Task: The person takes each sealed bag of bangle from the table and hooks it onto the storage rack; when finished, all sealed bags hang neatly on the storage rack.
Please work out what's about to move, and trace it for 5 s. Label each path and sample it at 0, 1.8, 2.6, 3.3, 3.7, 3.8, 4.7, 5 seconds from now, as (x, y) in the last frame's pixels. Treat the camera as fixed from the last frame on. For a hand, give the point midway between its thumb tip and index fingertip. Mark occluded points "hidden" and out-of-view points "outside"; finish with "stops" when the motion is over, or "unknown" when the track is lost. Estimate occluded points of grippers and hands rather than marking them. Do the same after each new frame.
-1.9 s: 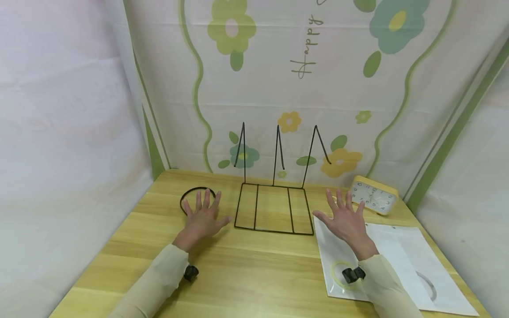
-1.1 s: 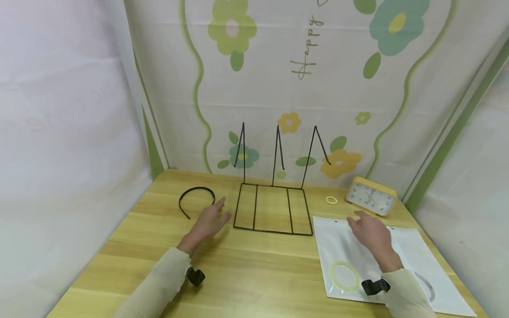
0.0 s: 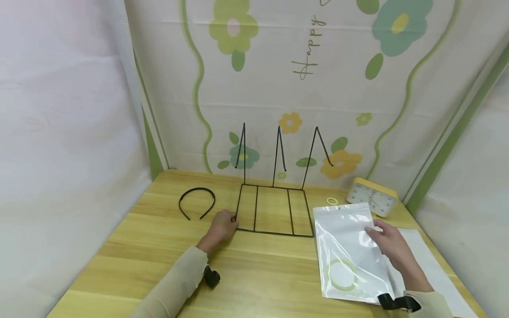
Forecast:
sealed bag with yellow-green bangle: (351, 252) (249, 196) (251, 177) (246, 162) (245, 160) stops
sealed bag with brown bangle: (393, 270) (393, 270) (393, 270) (393, 270) (393, 270) (393, 270) (393, 270) (384, 265)
right hand: (367, 228) (269, 176) (270, 154) (267, 146) (267, 145) (269, 145) (353, 216) (394, 247)

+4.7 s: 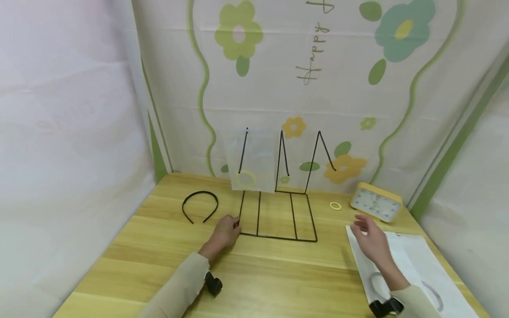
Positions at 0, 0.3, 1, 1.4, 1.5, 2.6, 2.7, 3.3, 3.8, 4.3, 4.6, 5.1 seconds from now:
sealed bag with brown bangle: (389, 270) (389, 271) (383, 270) (380, 260) (376, 259) (315, 216) (307, 215) (290, 207) (289, 202) (287, 191) (284, 185) (284, 175)
right hand: (357, 221) (399, 254) (411, 261) (407, 248) (404, 246) (341, 208) (334, 206) (317, 200) (315, 193) (313, 182) (311, 175) (308, 164)

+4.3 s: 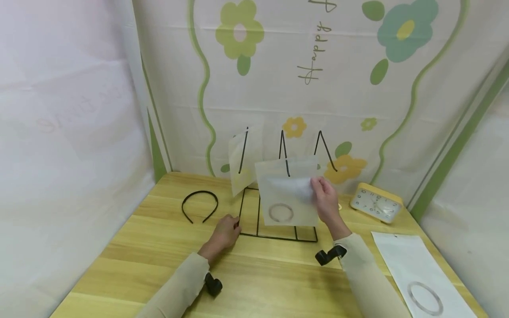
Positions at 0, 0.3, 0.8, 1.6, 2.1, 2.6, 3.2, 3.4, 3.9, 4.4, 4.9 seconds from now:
sealed bag with brown bangle: (288, 192) (285, 185) (284, 175) (283, 167) (281, 162) stops
sealed bag with grayish bangle: (415, 275) (415, 275) (415, 275) (415, 275) (415, 275) (415, 275) (414, 274) (414, 273) (414, 274) (405, 267) (395, 259)
right hand: (313, 182) (312, 176) (309, 164) (306, 159) (321, 187) (378, 223) (424, 262) (426, 263) (440, 264) unknown

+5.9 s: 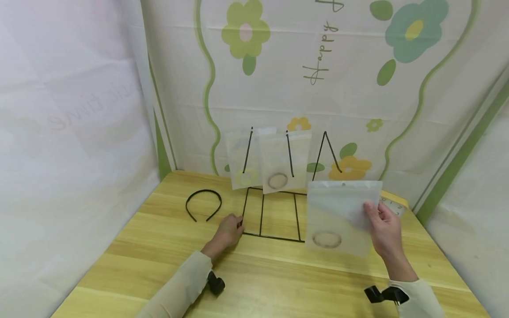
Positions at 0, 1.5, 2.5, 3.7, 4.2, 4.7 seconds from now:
sealed bag with grayish bangle: (341, 217) (330, 194) (322, 172) (321, 169) stops
right hand: (367, 202) (355, 175) (343, 154) stops

